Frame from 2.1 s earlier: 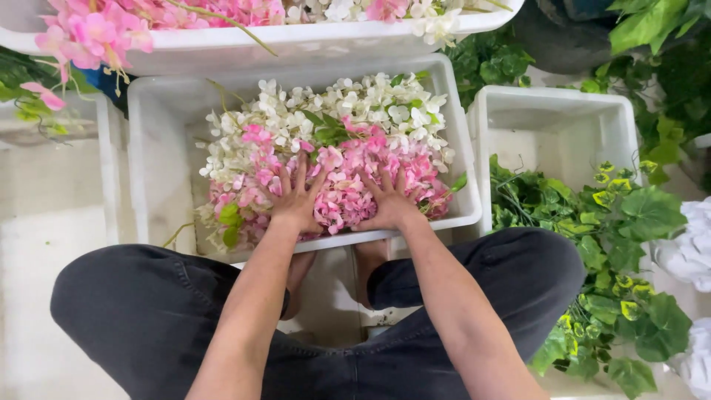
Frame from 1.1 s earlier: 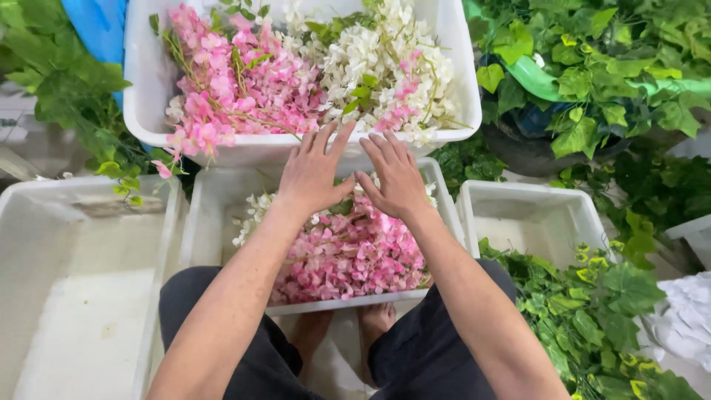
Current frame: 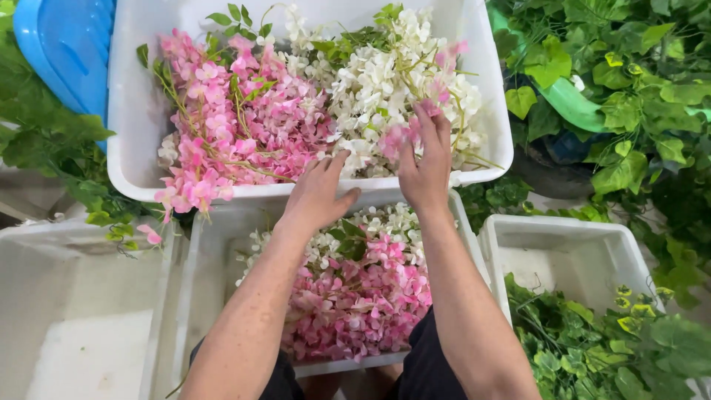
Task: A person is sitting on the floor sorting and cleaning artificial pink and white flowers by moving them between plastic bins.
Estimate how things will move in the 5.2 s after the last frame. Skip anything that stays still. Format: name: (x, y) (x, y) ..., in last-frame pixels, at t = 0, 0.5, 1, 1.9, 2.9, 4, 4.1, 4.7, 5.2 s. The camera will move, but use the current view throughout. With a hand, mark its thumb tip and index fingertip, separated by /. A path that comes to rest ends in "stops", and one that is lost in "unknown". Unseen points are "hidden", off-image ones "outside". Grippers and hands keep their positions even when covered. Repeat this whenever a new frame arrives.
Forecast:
white flower sprig: (355, 153) (340, 147) (327, 163) (331, 160) (312, 152) (261, 129) (264, 130) (297, 204) (311, 213)
small pink flower sprig: (422, 111) (394, 131) (318, 109) (384, 135) (408, 132) (482, 135) (482, 137) (383, 154) (383, 154)
left hand: (355, 194)/(346, 153) (330, 182)/(328, 172) (297, 168)/(311, 158) (311, 180)/(313, 169) (282, 166)/(282, 174) (234, 131)/(232, 122) (234, 135)/(233, 125) (308, 178)/(307, 179) (305, 194)/(314, 196)
right hand: (408, 137)/(412, 103) (379, 156)/(385, 126) (328, 184)/(336, 164) (385, 141)/(373, 153) (433, 130)/(429, 137) (483, 126)/(481, 121) (477, 124)/(474, 121) (338, 165)/(340, 153) (390, 143)/(389, 101)

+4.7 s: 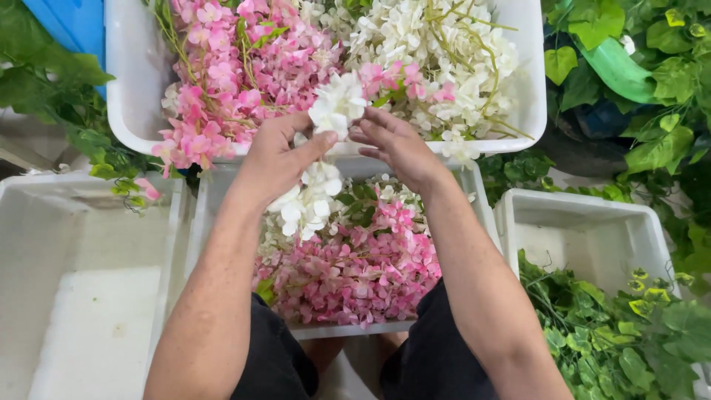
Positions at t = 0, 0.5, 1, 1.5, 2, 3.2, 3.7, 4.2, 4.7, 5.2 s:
white flower sprig: (318, 161) (333, 172) (348, 165) (357, 185) (342, 194) (342, 194) (342, 194) (342, 194) hidden hidden
small pink flower sprig: (402, 81) (402, 81) (402, 81) (402, 81) (402, 81) (316, 77) (351, 47) (358, 53) stops
bunch of pink flower stems: (207, 91) (207, 91) (207, 91) (207, 91) (207, 91) (207, 91) (207, 91) (199, 96) (243, 70) (259, 66)
left hand: (330, 134)/(328, 135) (326, 151)/(335, 154) (322, 193)/(334, 160) (312, 199)/(322, 179) (329, 167)/(331, 160) (288, 108)/(297, 119) (288, 135)/(283, 117) (258, 126)/(262, 109) (351, 192)/(368, 148) (332, 134)/(309, 108)
right hand: (361, 122)/(362, 110) (424, 97)/(427, 48) (414, 150)/(400, 145) (424, 187)/(418, 176) (392, 163)/(387, 140) (376, 107)/(379, 99) (367, 118)/(371, 97) (340, 142)/(339, 125) (407, 94)/(385, 89) (329, 173)/(329, 146)

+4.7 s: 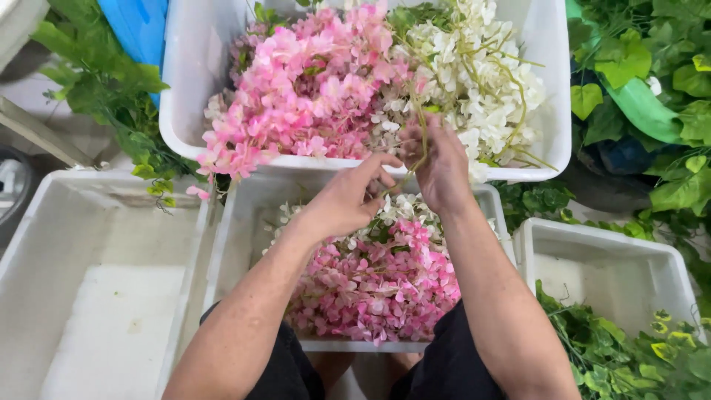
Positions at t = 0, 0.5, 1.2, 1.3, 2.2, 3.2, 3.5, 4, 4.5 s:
bunch of pink flower stems: (291, 87) (304, 83) (347, 100) (364, 122) (384, 106) (400, 113) (391, 113) (395, 127) (411, 118)
left hand: (378, 204)/(397, 164) (364, 149)/(342, 124) (356, 151)/(362, 164) (363, 164)/(364, 177) (340, 135)/(340, 160) (387, 178)/(376, 154) (344, 131)/(354, 147) (340, 143)/(343, 133) (331, 107)/(340, 147)
right hand: (437, 116)/(416, 110) (357, 185)/(359, 160) (414, 130)/(455, 94) (412, 132)/(471, 90) (415, 139)/(430, 110) (471, 124)/(456, 112) (499, 141)/(481, 109) (516, 142)/(491, 153) (505, 126)/(497, 148)

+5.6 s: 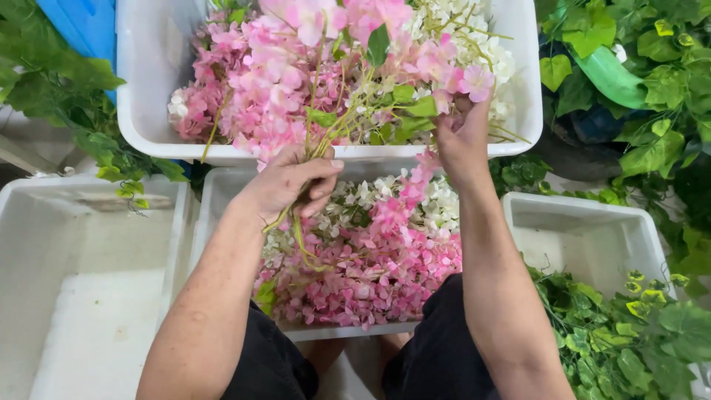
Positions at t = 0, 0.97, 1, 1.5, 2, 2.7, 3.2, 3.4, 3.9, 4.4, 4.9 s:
bunch of pink flower stems: (355, 78) (451, 95) (450, 96) (426, 81) (385, 75) (351, 98) (369, 115) (396, 120) (360, 121) (351, 111) (397, 105)
left hand: (337, 167)/(320, 189) (391, 205)/(360, 229) (390, 204)/(363, 228) (327, 134)/(315, 161) (287, 104)/(285, 153) (249, 93)/(246, 137) (216, 89)/(232, 131) (234, 95)/(236, 68) (253, 103)/(280, 86) (263, 104)/(273, 151) (339, 131)/(341, 127)
right hand: (440, 121)/(463, 75) (398, 130)/(403, 111) (399, 129)/(405, 110) (403, 110)/(428, 102) (407, 124)/(419, 111) (420, 170)/(401, 139) (428, 181)/(407, 144) (429, 184)/(408, 147) (434, 141)/(382, 151) (445, 126)/(406, 87) (346, 157)/(357, 141)

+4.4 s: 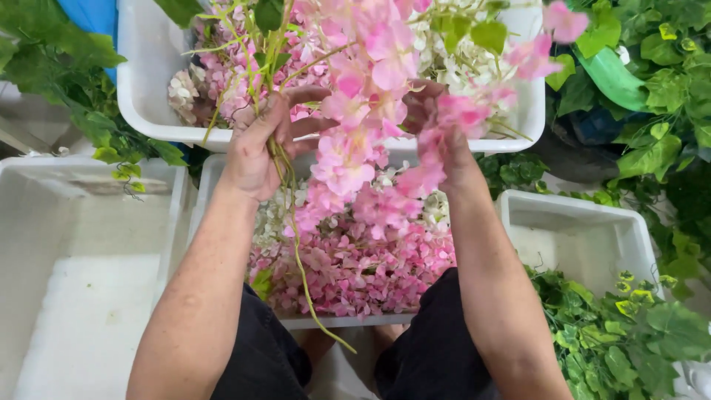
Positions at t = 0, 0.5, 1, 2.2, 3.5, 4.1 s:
bunch of pink flower stems: (361, 106) (406, 102) (424, 104) (381, 111) (373, 226) (372, 247)
left hand: (273, 95)/(281, 143) (348, 126)/(349, 122) (409, 213)/(359, 109) (344, 187)/(355, 165) (345, 223)/(359, 211) (354, 291)/(363, 235)
right hand: (455, 125)/(415, 85) (352, 152)/(363, 137) (390, 111)/(371, 122) (423, 145)/(398, 119) (406, 254)/(409, 217) (395, 291)/(403, 232)

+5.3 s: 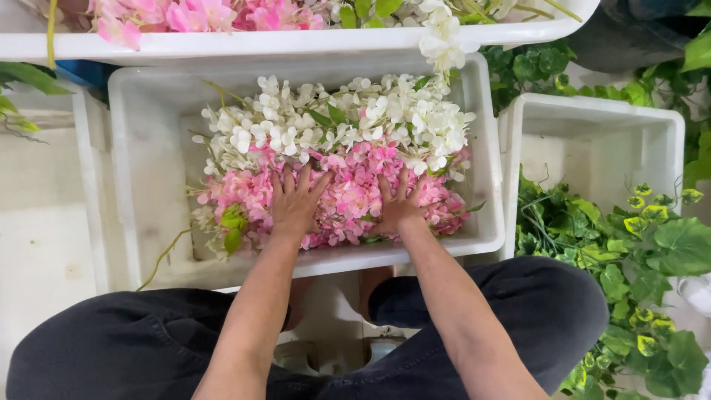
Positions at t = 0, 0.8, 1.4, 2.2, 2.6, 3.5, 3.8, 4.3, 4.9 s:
left hand: (316, 231)/(327, 173) (314, 227)/(326, 172) (338, 253)/(337, 194) (348, 203)/(343, 94) (267, 97)/(239, 17) (83, 9)/outside (114, 10)/outside (202, 37)/(234, 17) (274, 144)/(298, 144)
right hand: (366, 234)/(380, 173) (365, 240)/(383, 177) (367, 253)/(396, 197) (373, 205)/(386, 135) (340, 94)/(354, 40) (284, 120)/(294, 52) (279, 121)/(293, 50) (282, 122)/(292, 48) outside

